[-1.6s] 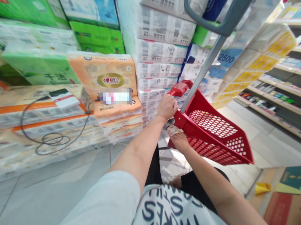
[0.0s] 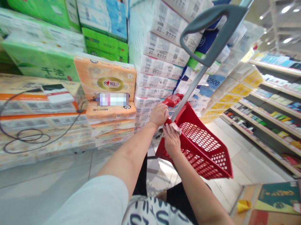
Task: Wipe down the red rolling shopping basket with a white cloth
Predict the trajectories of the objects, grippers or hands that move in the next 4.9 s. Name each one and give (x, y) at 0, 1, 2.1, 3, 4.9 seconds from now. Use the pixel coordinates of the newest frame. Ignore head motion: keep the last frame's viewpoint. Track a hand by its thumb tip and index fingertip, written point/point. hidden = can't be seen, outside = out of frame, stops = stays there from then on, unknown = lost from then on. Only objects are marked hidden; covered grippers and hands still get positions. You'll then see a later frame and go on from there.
white cloth: (174, 128) (179, 138) (173, 133) (174, 133) hidden
left hand: (168, 111)/(169, 111) (168, 110)/(168, 111) (167, 111)/(167, 112) (174, 129)/(178, 122) (169, 130)/(172, 123)
right hand: (168, 138)/(163, 129) (171, 142)/(168, 139) (177, 134)/(177, 123) (178, 134)/(177, 124) unknown

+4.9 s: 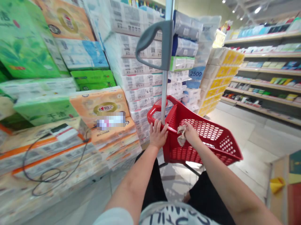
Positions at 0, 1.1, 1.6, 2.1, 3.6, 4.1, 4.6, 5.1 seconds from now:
white cloth: hidden (179, 136) (178, 132) hidden (182, 139) (188, 141) (193, 144) (196, 141)
red rolling shopping basket: (195, 136) (194, 134) (183, 125) (181, 122) (198, 139) (196, 137) stops
left hand: (167, 132)/(167, 125) (169, 132)/(167, 125) (171, 126)/(170, 121) (171, 123)/(171, 118) (167, 127)/(166, 126) (169, 127)/(167, 126) stops

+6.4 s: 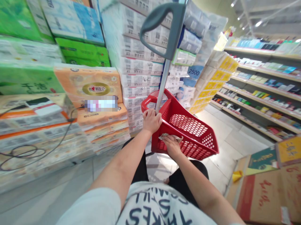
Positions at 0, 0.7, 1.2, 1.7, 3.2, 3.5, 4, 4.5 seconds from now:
white cloth: (168, 137) (165, 130) (168, 130) (164, 139) (171, 129) (174, 132) (186, 139) (185, 135)
left hand: (161, 118)/(160, 117) (160, 118)/(161, 116) (162, 126)/(166, 118) (167, 126)/(168, 119) (166, 126)/(167, 120) (166, 127)/(167, 120) (167, 127)/(167, 121) (168, 123)/(166, 117)
right hand: (166, 141)/(160, 138) (164, 137)/(159, 133) (165, 136)/(161, 132) (163, 139)/(161, 139) (177, 135)/(174, 127) (180, 137)/(178, 130) (191, 142)/(189, 138) (190, 140)/(188, 135)

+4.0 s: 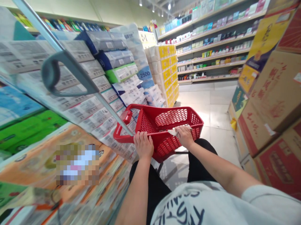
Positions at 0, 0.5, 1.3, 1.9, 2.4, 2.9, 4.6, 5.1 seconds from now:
white cloth: (173, 132) (170, 130) (168, 133) (160, 127) (161, 133) (169, 135) (169, 131) (169, 131)
red rolling shopping basket: (163, 129) (163, 126) (164, 124) (164, 125) (165, 126) (165, 125) (169, 126) (167, 127)
left hand: (150, 136)/(147, 131) (149, 132)/(145, 128) (164, 133)/(165, 125) (159, 126)/(160, 121) (161, 127)/(159, 128) (162, 128)/(162, 125) unknown
right hand: (179, 131)/(175, 129) (176, 131)/(173, 128) (168, 122)/(164, 113) (178, 128)/(178, 126) (178, 129)/(178, 126) (179, 129)/(178, 126) (170, 131)/(165, 127) (169, 132)/(166, 127)

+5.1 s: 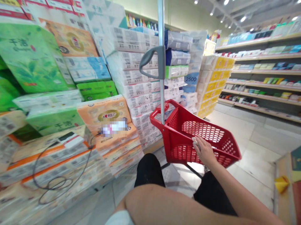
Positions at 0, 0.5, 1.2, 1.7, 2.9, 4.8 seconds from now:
white cloth: (195, 142) (196, 143) (197, 143) (189, 151) (184, 146) (196, 152)

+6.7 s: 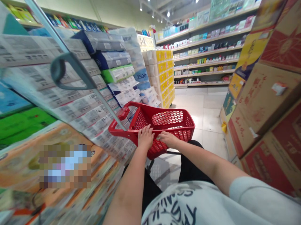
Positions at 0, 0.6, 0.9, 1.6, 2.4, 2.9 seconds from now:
white cloth: (159, 138) (170, 135) (169, 131) (159, 132) (153, 130) (156, 131)
right hand: (161, 143)/(160, 143) (170, 138)/(168, 138) (171, 132)/(166, 133) (161, 135)/(156, 136) (161, 136)/(152, 129) (162, 133)/(155, 130)

